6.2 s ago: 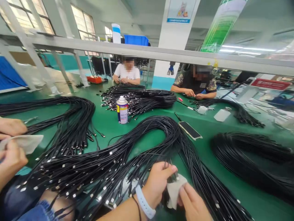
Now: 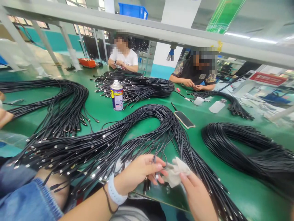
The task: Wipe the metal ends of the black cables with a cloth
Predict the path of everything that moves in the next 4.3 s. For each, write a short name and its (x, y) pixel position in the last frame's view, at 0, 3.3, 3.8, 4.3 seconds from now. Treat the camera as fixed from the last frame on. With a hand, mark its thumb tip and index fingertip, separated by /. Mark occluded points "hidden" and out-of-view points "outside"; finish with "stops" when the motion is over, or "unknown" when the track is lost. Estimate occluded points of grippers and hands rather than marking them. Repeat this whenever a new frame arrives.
white wiping cloth: (177, 172) hidden hidden (165, 165)
black cables with metal ends: (158, 165) hidden hidden (159, 150)

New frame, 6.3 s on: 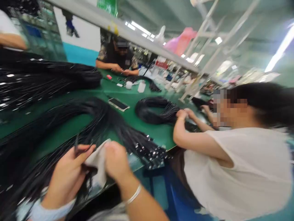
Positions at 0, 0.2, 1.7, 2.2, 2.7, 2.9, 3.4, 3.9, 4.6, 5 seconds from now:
white wiping cloth: (98, 163) (122, 152) hidden (86, 150) (103, 169) (97, 176) (99, 176) (104, 166) (86, 169) (117, 165)
black cables with metal ends: (80, 153) (75, 160) (31, 168) (65, 159) (86, 158) (89, 158) (92, 162) (89, 162) (66, 157) (84, 157)
left hand: (93, 152)/(86, 151) (87, 152)/(81, 151) (35, 173)/(47, 166) (74, 161)/(81, 158) (86, 156)/(94, 153) (88, 156)/(94, 153) (95, 160)/(98, 158) (92, 160)/(97, 158) (67, 153)/(73, 150) (84, 155)/(88, 151)
right hand: (111, 145)/(107, 155) (127, 142)/(123, 149) unknown

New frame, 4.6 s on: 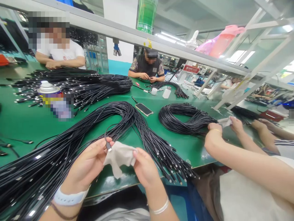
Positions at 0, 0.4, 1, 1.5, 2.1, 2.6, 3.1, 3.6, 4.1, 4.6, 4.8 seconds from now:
white wiping cloth: (119, 157) (143, 161) (125, 159) (124, 162) (128, 160) (129, 159) (126, 161) (127, 158) (123, 161) (128, 168) (125, 164)
black cables with metal ends: (108, 144) (119, 148) (122, 147) (121, 148) (123, 148) (123, 147) (124, 145) (121, 150) (123, 147) (120, 150) (121, 150)
left hand: (109, 141)/(112, 140) (119, 146)/(121, 144) (125, 147)/(127, 145) (122, 148)/(124, 146) (124, 148)/(125, 146) (124, 148)/(126, 146) (126, 144)/(128, 143) (124, 150)/(126, 148) (125, 145)/(126, 145) (121, 147)/(123, 146) (123, 149)/(125, 148)
right hand: (134, 152)/(132, 155) (144, 149)/(140, 156) (128, 153)/(130, 153) (127, 151)/(124, 147) (133, 148)/(128, 147) (128, 150)/(126, 146) (128, 151)/(126, 147) (132, 146)/(126, 151) (124, 153)/(120, 151) (130, 159)/(128, 169) (128, 156)/(124, 165)

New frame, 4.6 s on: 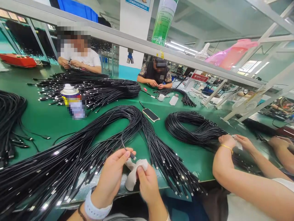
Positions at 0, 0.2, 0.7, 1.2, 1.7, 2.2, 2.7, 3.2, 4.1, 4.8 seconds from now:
white wiping cloth: (136, 173) (133, 168) (136, 162) (135, 165) (134, 170) (133, 170) (135, 168) (134, 170) (133, 172) (155, 172)
black cables with metal ends: (130, 154) (131, 154) (130, 155) (130, 155) (128, 155) (127, 158) (129, 159) (126, 158) (129, 159) (104, 158)
left hand: (131, 151)/(132, 150) (133, 153)/(135, 152) (133, 154)/(135, 154) (132, 155)/(134, 155) (129, 153)/(130, 152) (129, 153)/(126, 161) (133, 156)/(130, 164) (130, 154)/(127, 162) (134, 157)/(130, 164) (103, 159)/(100, 155)
right hand: (139, 164)/(135, 174) (137, 161)/(132, 169) (137, 158)/(132, 166) (139, 157)/(136, 165) (139, 164)/(138, 174) (136, 165)/(135, 175) (135, 163)/(134, 173) (138, 162)/(139, 174) (137, 161)/(137, 172) (165, 163)/(163, 172)

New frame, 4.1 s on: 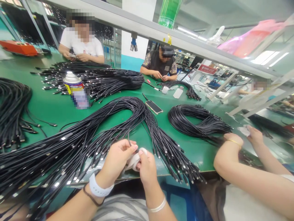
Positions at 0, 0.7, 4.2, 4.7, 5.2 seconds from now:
white wiping cloth: (136, 160) (157, 160) (65, 90) (65, 88) (64, 86)
black cables with metal ends: (132, 147) (107, 146) hidden hidden hidden
spray can: (76, 91) (76, 91) (54, 101) (57, 100) (59, 100)
left hand: (137, 145)/(133, 152) (107, 146)/(104, 143) (57, 93)/(54, 84) (59, 94)/(56, 84) (61, 93)/(60, 82)
right hand: (139, 150)/(140, 159) (168, 152)/(165, 160) (62, 78)/(67, 82) unknown

